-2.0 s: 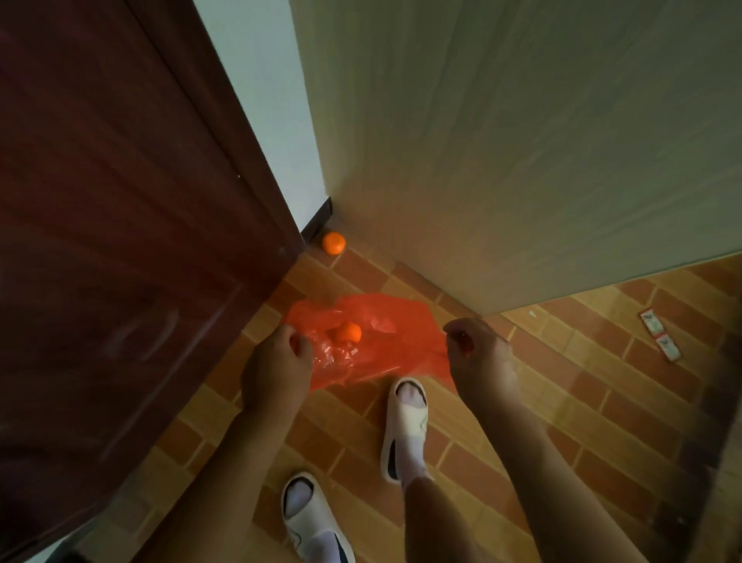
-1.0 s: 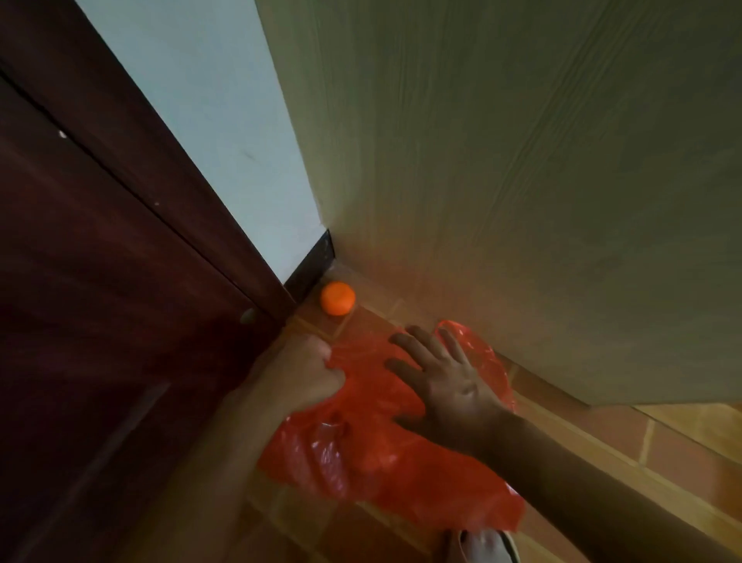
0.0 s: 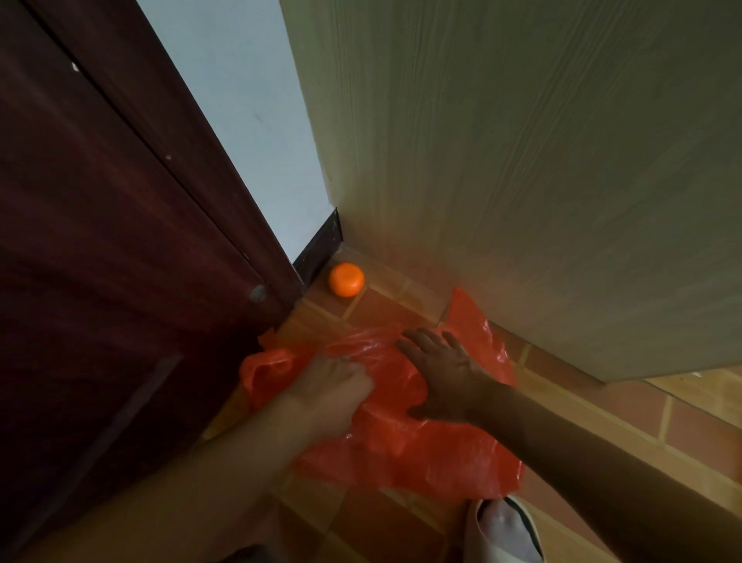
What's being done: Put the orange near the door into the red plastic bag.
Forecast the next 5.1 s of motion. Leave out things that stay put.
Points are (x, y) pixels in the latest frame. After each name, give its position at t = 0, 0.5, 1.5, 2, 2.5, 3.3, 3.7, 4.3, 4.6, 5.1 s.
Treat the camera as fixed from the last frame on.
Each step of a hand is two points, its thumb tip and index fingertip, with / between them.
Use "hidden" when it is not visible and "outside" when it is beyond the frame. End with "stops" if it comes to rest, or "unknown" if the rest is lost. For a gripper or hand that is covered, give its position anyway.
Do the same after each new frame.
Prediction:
red plastic bag: (392, 412) (373, 419) (397, 420) (404, 428) (394, 428) (405, 394) stops
left hand: (355, 412)/(362, 391) (316, 477)/(328, 468) (355, 403)/(370, 354) (341, 434)/(344, 365) (335, 468)/(347, 380) (348, 424)/(357, 362) (333, 431)/(340, 368) (333, 412)/(330, 354) (310, 408)/(300, 353) (305, 410)/(297, 354)
right hand: (405, 413)/(396, 332) (392, 373)/(379, 334) (407, 432)/(399, 332) (448, 448)/(437, 374) (406, 445)/(404, 375) (420, 403)/(421, 338) (438, 407)/(439, 342) (363, 327)/(357, 283) (345, 310)/(329, 268) (350, 312)/(345, 268)

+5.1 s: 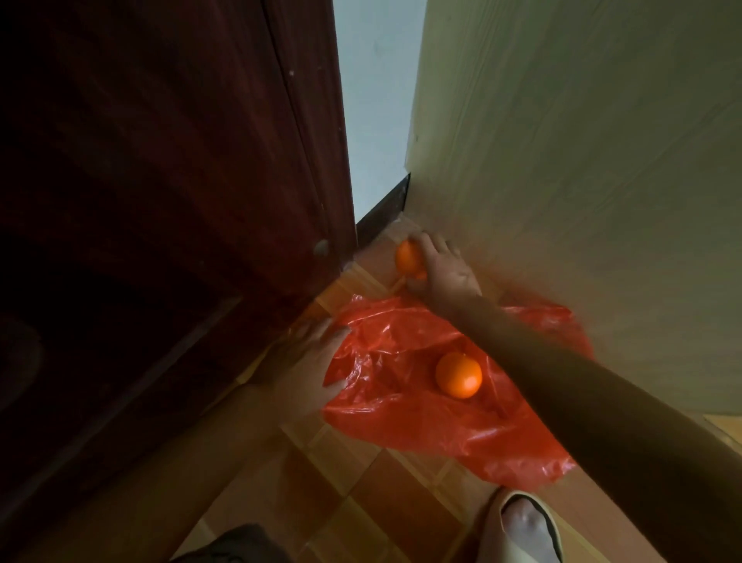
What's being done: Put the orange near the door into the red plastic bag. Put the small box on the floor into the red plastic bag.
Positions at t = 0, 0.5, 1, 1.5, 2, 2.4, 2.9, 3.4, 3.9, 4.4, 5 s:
red plastic bag: (450, 385) (450, 385) (450, 385) (456, 383) (459, 386) (519, 405) hidden hidden hidden hidden hidden
orange: (459, 375) (459, 375) (459, 375) (459, 375) (471, 381) (527, 385) hidden hidden hidden hidden hidden
orange: (410, 258) (419, 366) (416, 377) (416, 377) (424, 376) (466, 390) hidden hidden hidden hidden hidden
left hand: (351, 375)/(349, 317) (377, 374)/(375, 317) (358, 376)/(364, 318) (364, 350)/(381, 316) (387, 353)/(391, 343) (421, 425)/(423, 391) unknown
right hand: (407, 285)/(411, 239) (421, 396)/(417, 339) (461, 378)/(465, 330) (507, 376)/(512, 338) (536, 365)/(522, 360) (665, 445)/(640, 417) unknown

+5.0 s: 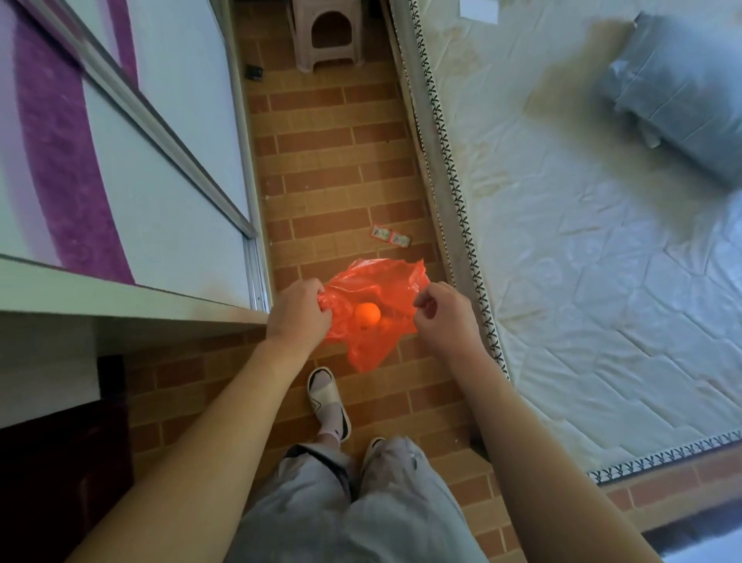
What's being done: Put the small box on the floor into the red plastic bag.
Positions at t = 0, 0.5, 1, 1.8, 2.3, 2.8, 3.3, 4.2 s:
red plastic bag: (371, 309) (365, 244) (370, 219) (348, 246) (337, 257) (319, 263) (322, 276) (330, 276)
orange: (366, 315) (366, 251) (371, 222) (342, 251) (338, 258) (335, 263) stops
orange: hidden hidden (361, 238) hidden hidden hidden (315, 282) (315, 282)
left hand: (332, 302)/(328, 300) (324, 261)/(320, 254) (334, 243)/(331, 241) (335, 256)/(324, 236) (333, 254)/(330, 242) (316, 247)/(302, 227) (314, 287)/(305, 256) (309, 269)/(320, 255)
right hand: (424, 313)/(419, 310) (415, 253)/(410, 248) (415, 223)/(411, 221) (378, 256)/(376, 253) (363, 255)/(360, 243) (339, 265)/(335, 240) (357, 272)/(348, 250) (349, 299)/(336, 294)

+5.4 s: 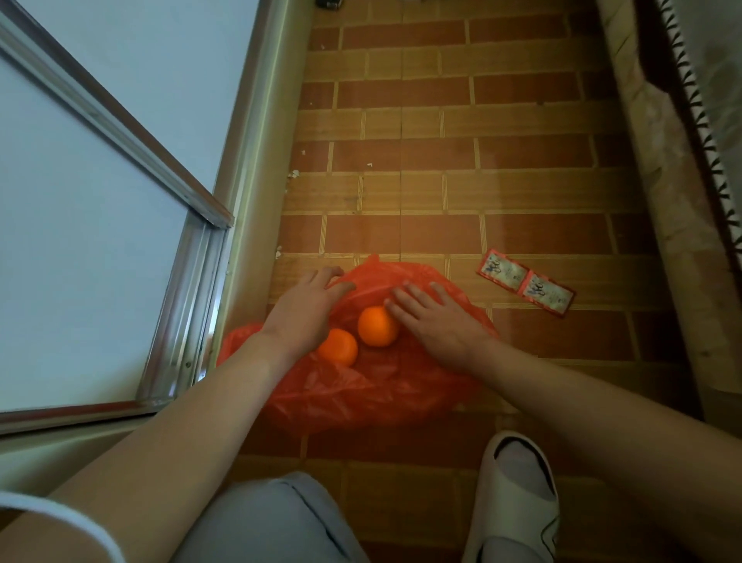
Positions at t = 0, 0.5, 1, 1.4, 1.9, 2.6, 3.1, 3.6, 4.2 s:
red plastic bag: (365, 346) (382, 343) (395, 330) (395, 329) (393, 332) (398, 338) stops
small flat red and white box: (525, 282) (525, 282) (525, 282) (525, 282) (525, 282) (525, 282) (511, 275) (527, 283) (474, 255)
left hand: (311, 315)/(349, 284) (330, 337)/(329, 304) (346, 309)/(357, 272) (374, 348)/(368, 291) (357, 365)/(347, 295) (434, 325)/(428, 272) (433, 325)/(430, 277) (412, 319)/(408, 276) (445, 289)/(442, 255)
right hand: (416, 324)/(388, 295) (446, 317)/(433, 286) (475, 321)/(466, 291) (430, 338)/(417, 279) (439, 353)/(415, 277) (469, 288)/(469, 253) (514, 301)/(524, 266) (529, 302)/(534, 292) (480, 272)/(485, 266)

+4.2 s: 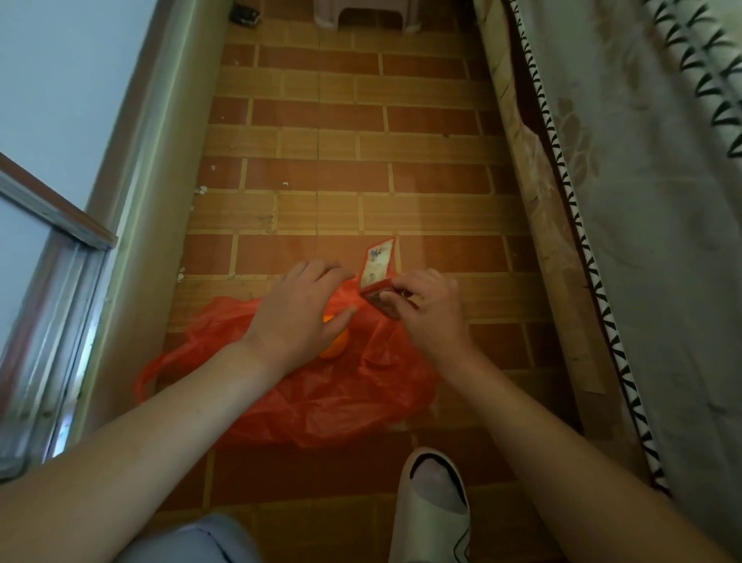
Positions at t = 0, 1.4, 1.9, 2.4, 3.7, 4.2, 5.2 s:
red plastic bag: (307, 369) (307, 369) (307, 369) (307, 369) (317, 356) (317, 353) hidden
orange: (332, 337) (332, 337) (332, 337) (332, 337) (332, 337) (323, 322) hidden
orange: (245, 358) (245, 358) (245, 358) (245, 358) (245, 358) (270, 335) hidden
small flat red and white box: (379, 276) (307, 344) (315, 375) (313, 368) (313, 368) (314, 366) hidden
left hand: (350, 311)/(347, 276) (292, 325)/(286, 324) (271, 340)/(269, 334) (248, 341)/(250, 329) (226, 327)/(237, 316) (265, 308)/(264, 300) unknown
right hand: (385, 293)/(390, 286) (329, 334)/(318, 330) (336, 357)/(320, 353) (360, 335)/(349, 329) (388, 338)/(382, 338) (349, 302)/(351, 297) unknown

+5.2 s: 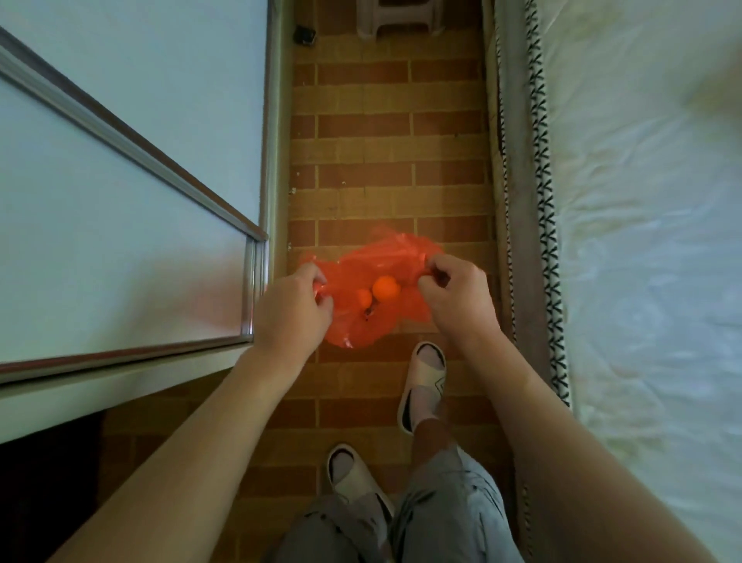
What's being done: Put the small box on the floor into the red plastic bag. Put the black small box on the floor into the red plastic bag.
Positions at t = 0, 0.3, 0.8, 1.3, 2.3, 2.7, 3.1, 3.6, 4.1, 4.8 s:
red plastic bag: (373, 290) (394, 343) hidden hidden outside outside hidden outside outside outside
orange: (385, 289) (421, 366) hidden hidden outside outside hidden outside outside outside
orange: (362, 300) (384, 390) hidden hidden hidden hidden hidden outside outside outside
left hand: (330, 289)/(327, 278) (305, 262)/(300, 255) unknown
right hand: (427, 278)/(420, 286) (505, 286)/(480, 293) unknown

